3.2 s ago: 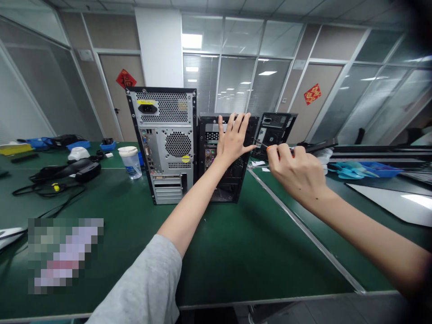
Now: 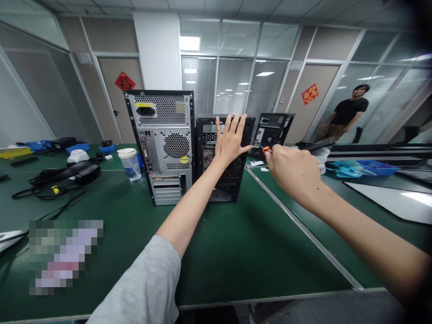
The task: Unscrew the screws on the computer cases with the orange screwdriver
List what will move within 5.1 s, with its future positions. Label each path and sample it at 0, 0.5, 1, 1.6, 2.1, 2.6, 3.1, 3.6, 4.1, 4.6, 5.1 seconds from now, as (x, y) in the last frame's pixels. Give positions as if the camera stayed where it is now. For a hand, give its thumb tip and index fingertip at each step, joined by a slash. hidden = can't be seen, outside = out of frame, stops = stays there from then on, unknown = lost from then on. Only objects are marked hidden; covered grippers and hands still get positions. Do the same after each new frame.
orange and black screwdriver: (266, 150) (267, 150) (268, 152) (270, 161) (271, 160) (271, 160) (270, 157) (271, 151) (270, 149) (269, 148) (266, 149)
right hand: (268, 154)/(274, 159) (269, 153)/(276, 159) (270, 153)/(271, 164) (264, 154)/(266, 162) (268, 154)/(266, 161) (267, 153)/(265, 162) (267, 164)/(274, 158) (277, 159)/(277, 159) (279, 156)/(275, 157) (278, 156)/(273, 156) (272, 159)/(271, 160)

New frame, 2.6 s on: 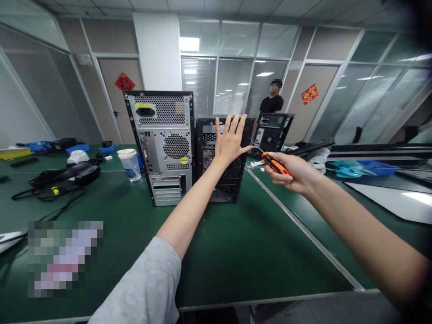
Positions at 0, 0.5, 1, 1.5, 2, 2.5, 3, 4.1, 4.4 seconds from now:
orange and black screwdriver: (271, 160) (270, 157) (271, 151) (270, 150) stops
right hand: (268, 154)/(265, 163) (268, 165)/(275, 159) (277, 159)/(277, 159) (280, 157)/(275, 157) (278, 157)/(274, 157) (272, 160)/(271, 161) (271, 160)/(271, 163) (269, 155)/(275, 160) (270, 154)/(277, 160)

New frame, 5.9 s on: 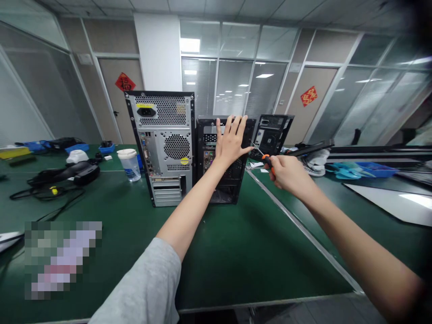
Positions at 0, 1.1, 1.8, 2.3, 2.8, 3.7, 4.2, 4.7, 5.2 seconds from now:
orange and black screwdriver: (267, 159) (264, 163) (268, 157) (271, 154) (270, 150) (267, 148) (265, 149) stops
right hand: (271, 159)/(267, 171) (263, 165)/(260, 163) unknown

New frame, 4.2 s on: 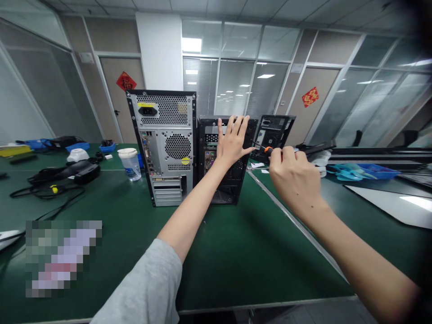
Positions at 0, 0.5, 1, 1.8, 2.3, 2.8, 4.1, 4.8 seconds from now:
orange and black screwdriver: (268, 149) (269, 151) (268, 152) (269, 154) (268, 157) (269, 158) (269, 155) (270, 160)
right hand: (280, 158)/(276, 159) (275, 160)/(276, 163) (272, 160)/(277, 164) (272, 158)/(278, 164) (273, 160)/(277, 170) (272, 166)/(276, 163) (269, 159)/(273, 166) (265, 160)/(268, 171)

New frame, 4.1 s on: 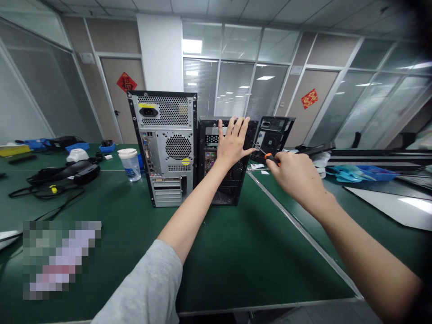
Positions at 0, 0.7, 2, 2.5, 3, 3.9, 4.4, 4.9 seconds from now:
right hand: (269, 160)/(273, 167) (266, 161)/(269, 172) (267, 155)/(265, 161) (267, 156)/(268, 160) (263, 159)/(260, 158) (277, 164)/(275, 159) (275, 159)/(277, 164) (273, 159)/(276, 166)

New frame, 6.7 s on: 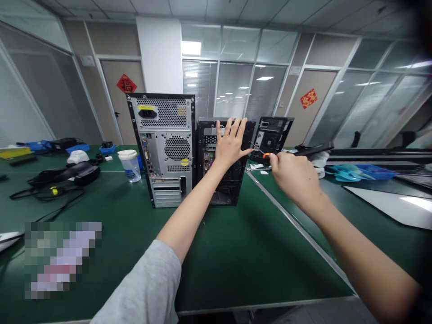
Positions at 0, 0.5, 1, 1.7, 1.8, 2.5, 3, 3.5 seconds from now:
right hand: (272, 157)/(276, 167) (268, 160)/(276, 159) (274, 166)/(276, 159) (273, 160)/(272, 161) (271, 160)/(272, 163) (267, 158)/(272, 164) (267, 155)/(271, 163) (268, 154)/(271, 164)

